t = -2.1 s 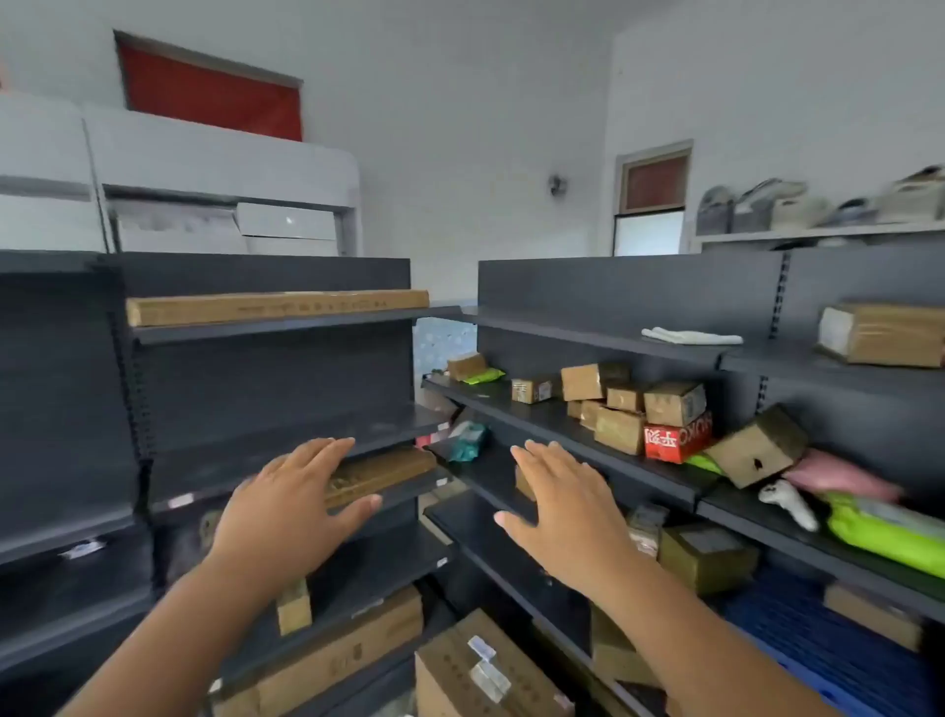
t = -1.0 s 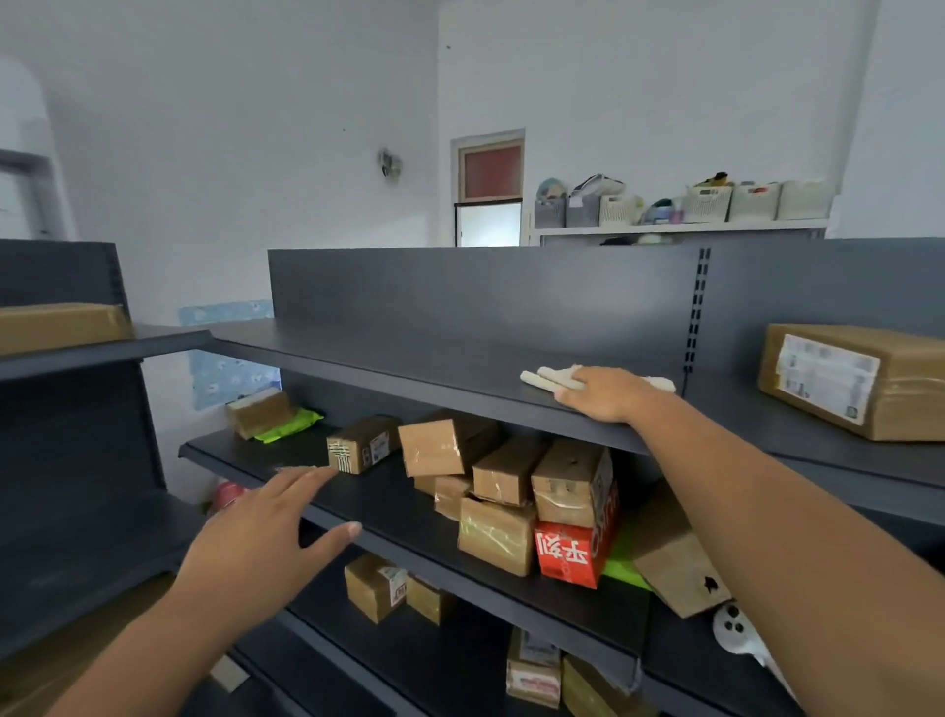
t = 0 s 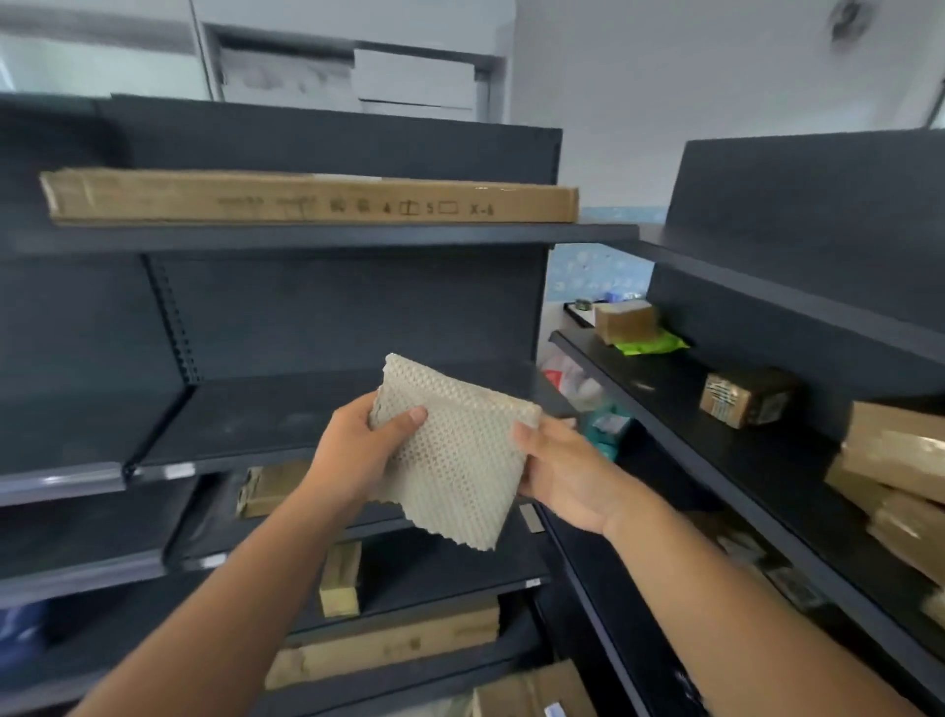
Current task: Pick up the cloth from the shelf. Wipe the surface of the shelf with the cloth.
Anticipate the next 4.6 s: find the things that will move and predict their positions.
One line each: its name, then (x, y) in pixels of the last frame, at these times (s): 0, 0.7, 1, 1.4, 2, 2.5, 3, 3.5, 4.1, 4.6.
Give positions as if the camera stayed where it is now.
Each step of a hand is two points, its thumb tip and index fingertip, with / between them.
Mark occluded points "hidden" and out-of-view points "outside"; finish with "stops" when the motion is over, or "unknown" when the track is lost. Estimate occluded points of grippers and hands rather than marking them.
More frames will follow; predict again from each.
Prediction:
off-white mesh cloth: (455, 451) (493, 383) (533, 365) (360, 395) (490, 352) (274, 370) (417, 343) (277, 404) (327, 371) (212, 421)
left hand: (422, 409)/(425, 408) (288, 427)/(288, 421) (270, 451)/(268, 442) (275, 441)/(270, 440) (273, 437)/(267, 437) (273, 435)/(265, 434) (261, 440)/(264, 436) (155, 466)/(166, 450) (135, 481)/(153, 475) (101, 458)/(113, 452)
right hand: (502, 422)/(474, 410) (505, 367)/(506, 369) (511, 372)/(517, 369) (332, 395)/(332, 404) (462, 351)/(469, 349) (265, 365)/(262, 373) (412, 321)/(417, 327) (234, 405)/(245, 411) (321, 350)/(330, 347) (160, 429)/(168, 424)

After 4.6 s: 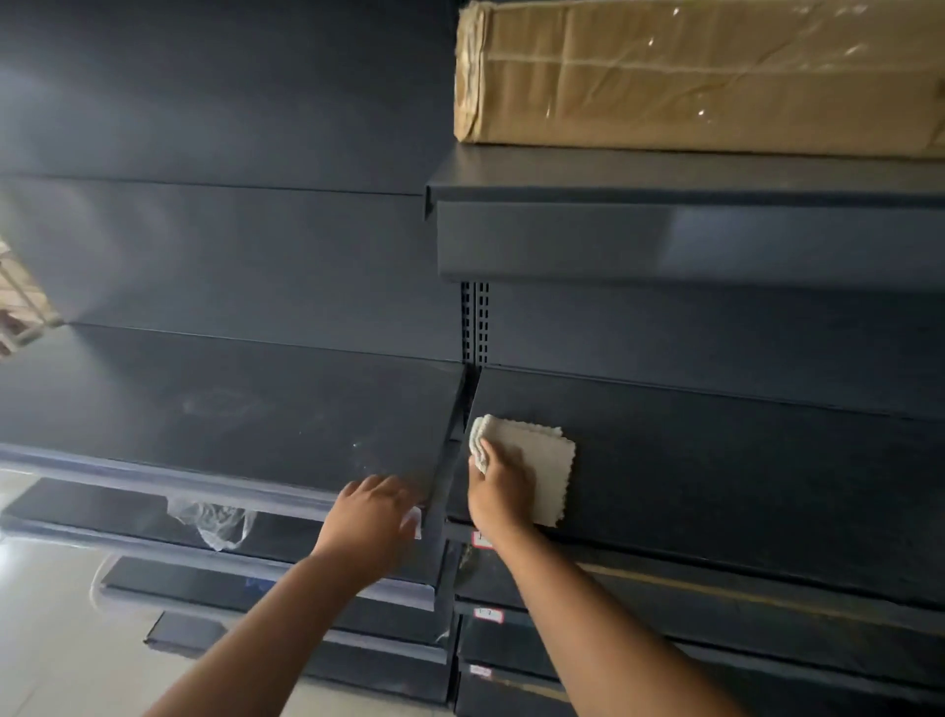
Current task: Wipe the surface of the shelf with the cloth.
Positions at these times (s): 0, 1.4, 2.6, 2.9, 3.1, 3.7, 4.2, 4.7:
off-white mesh cloth: (533, 464) (367, 345) (377, 330) (370, 437) (231, 407) (255, 379) (218, 423) (60, 348)
left hand: (414, 509)/(421, 492) (185, 472)/(190, 475) (155, 472)/(171, 480) (92, 471)/(114, 469) (46, 478)/(65, 461) (29, 469)/(47, 456) (22, 473)/(45, 448) outside
right hand: (471, 463)/(474, 448) (397, 326)/(397, 324) (386, 318)/(375, 299) (327, 425)/(351, 424) (188, 401)/(207, 399) (260, 359)/(272, 340) (165, 426)/(202, 408) (81, 326)/(90, 323)

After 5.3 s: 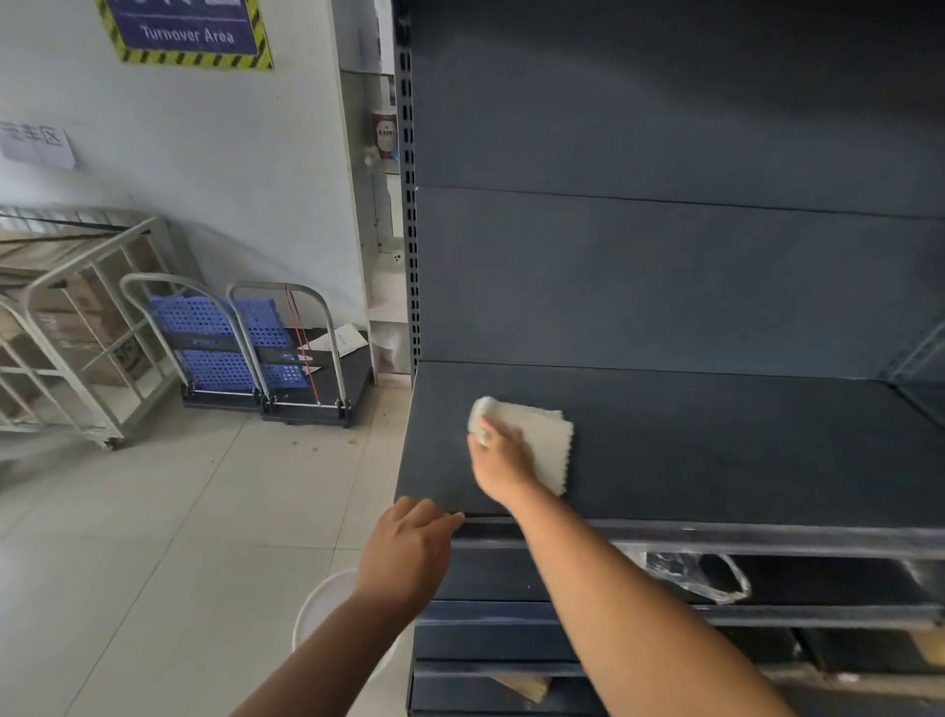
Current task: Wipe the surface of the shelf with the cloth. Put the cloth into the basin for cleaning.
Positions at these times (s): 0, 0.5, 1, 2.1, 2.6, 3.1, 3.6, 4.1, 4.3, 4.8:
off-white mesh cloth: (532, 441) (583, 386) (535, 462) (615, 381) (348, 389) (315, 447) (224, 506) (264, 526) (291, 554) (333, 620)
left hand: (442, 535)/(459, 524) (437, 553)/(458, 525) (426, 554)/(448, 547) (467, 505)/(445, 508) (454, 505)/(444, 507) (244, 451)/(267, 454) (194, 477)/(205, 480) (238, 538)/(239, 514) (264, 560)/(265, 546) (308, 624)/(318, 607)
right hand: (473, 435)/(477, 429) (617, 363)/(609, 349) (489, 456)/(481, 444) (565, 382)/(575, 379) (392, 344)/(375, 366) (340, 413)/(326, 410) (265, 499)/(261, 484) (299, 515)/(303, 503) (324, 555)/(330, 540) (355, 624)/(355, 613)

